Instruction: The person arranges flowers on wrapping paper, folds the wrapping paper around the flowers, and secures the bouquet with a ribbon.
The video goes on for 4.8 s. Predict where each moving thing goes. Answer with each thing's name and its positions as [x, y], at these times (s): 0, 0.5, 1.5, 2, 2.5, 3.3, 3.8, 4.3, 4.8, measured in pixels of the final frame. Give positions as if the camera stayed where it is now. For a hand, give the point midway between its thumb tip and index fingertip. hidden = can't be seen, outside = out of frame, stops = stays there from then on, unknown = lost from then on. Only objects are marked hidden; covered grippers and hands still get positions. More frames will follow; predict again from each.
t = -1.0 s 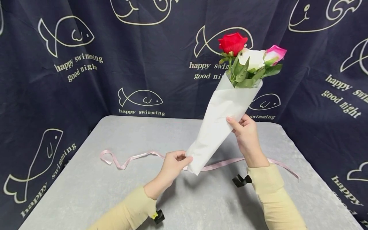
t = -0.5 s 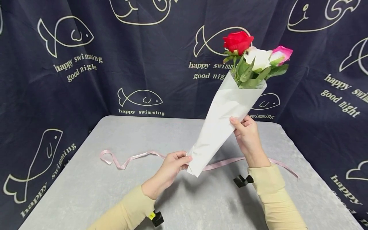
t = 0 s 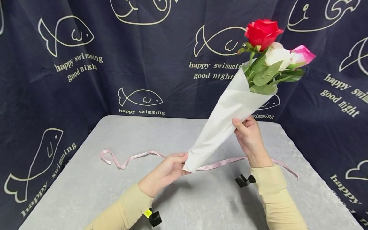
rose bouquet wrapped in white paper: [238, 102] [234, 104] [224, 109] [214, 121] [204, 138] [195, 144] [193, 150] [192, 153] [192, 153]
left hand: [195, 157] [195, 154] [203, 163] [205, 165] [197, 138] [190, 142] [189, 148] [188, 152] [187, 155]
right hand: [238, 117] [235, 115] [229, 116] [222, 123] [213, 134] [203, 141] [202, 149] [202, 150] [204, 151]

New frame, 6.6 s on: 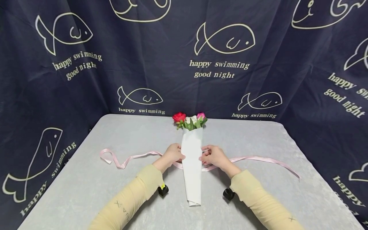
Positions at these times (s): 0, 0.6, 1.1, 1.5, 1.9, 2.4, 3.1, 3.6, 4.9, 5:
pink satin ribbon: [181, 167] [181, 167] [204, 165] [204, 159] [204, 161] [204, 159] [204, 160] [204, 160] [205, 155] [204, 154]
left hand: [188, 155] [190, 158] [188, 166] [187, 165] [179, 164] [172, 157] [157, 147] [163, 141] [190, 134] [190, 134]
right hand: [204, 155] [207, 160] [216, 165] [223, 153] [224, 156] [229, 158] [250, 154] [247, 149] [207, 133] [204, 134]

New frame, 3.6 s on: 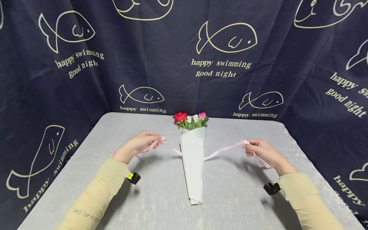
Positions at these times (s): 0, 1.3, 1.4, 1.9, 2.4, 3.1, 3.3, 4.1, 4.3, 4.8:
pink satin ribbon: [205, 159] [206, 154] [205, 152] [197, 145] [194, 145] [195, 147] [195, 147] [193, 150] [193, 152] [193, 154]
left hand: [165, 139] [191, 133] [192, 133] [194, 135] [194, 136] [193, 136] [193, 138] [187, 140] [182, 141] [167, 143]
right hand: [248, 148] [208, 132] [206, 133] [201, 136] [200, 136] [200, 138] [200, 138] [204, 139] [210, 141] [221, 151]

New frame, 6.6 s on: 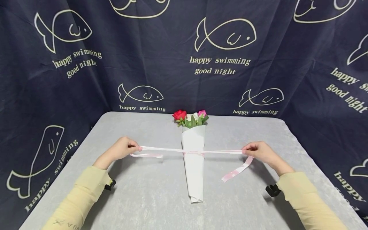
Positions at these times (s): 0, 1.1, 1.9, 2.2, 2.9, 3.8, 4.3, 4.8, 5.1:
left hand: [142, 152] [131, 155] [154, 145] [173, 148] [173, 152] [179, 149] [184, 144] [187, 140] [188, 139]
right hand: [247, 152] [261, 156] [231, 146] [215, 152] [218, 157] [224, 142] [223, 133] [220, 124] [218, 119]

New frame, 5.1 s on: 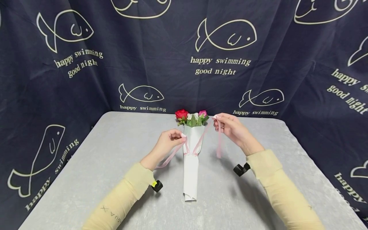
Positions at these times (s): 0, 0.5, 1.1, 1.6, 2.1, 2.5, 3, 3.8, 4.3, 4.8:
left hand: [188, 138] [189, 137] [189, 139] [189, 137] [188, 136] [188, 136] [190, 136] [189, 134] [190, 138] [181, 130]
right hand: [219, 119] [215, 112] [204, 104] [190, 112] [188, 128] [194, 129] [193, 138] stops

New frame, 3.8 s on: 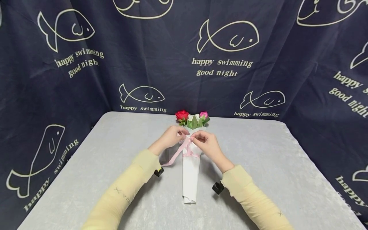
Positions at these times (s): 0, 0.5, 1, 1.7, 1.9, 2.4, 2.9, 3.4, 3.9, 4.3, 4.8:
left hand: [190, 136] [191, 140] [182, 131] [167, 132] [172, 141] [193, 159] [192, 147] [192, 140] [190, 141] stops
right hand: [194, 139] [194, 139] [196, 139] [196, 138] [196, 138] [196, 137] [195, 136] [194, 138] [196, 160] [212, 165] [232, 155]

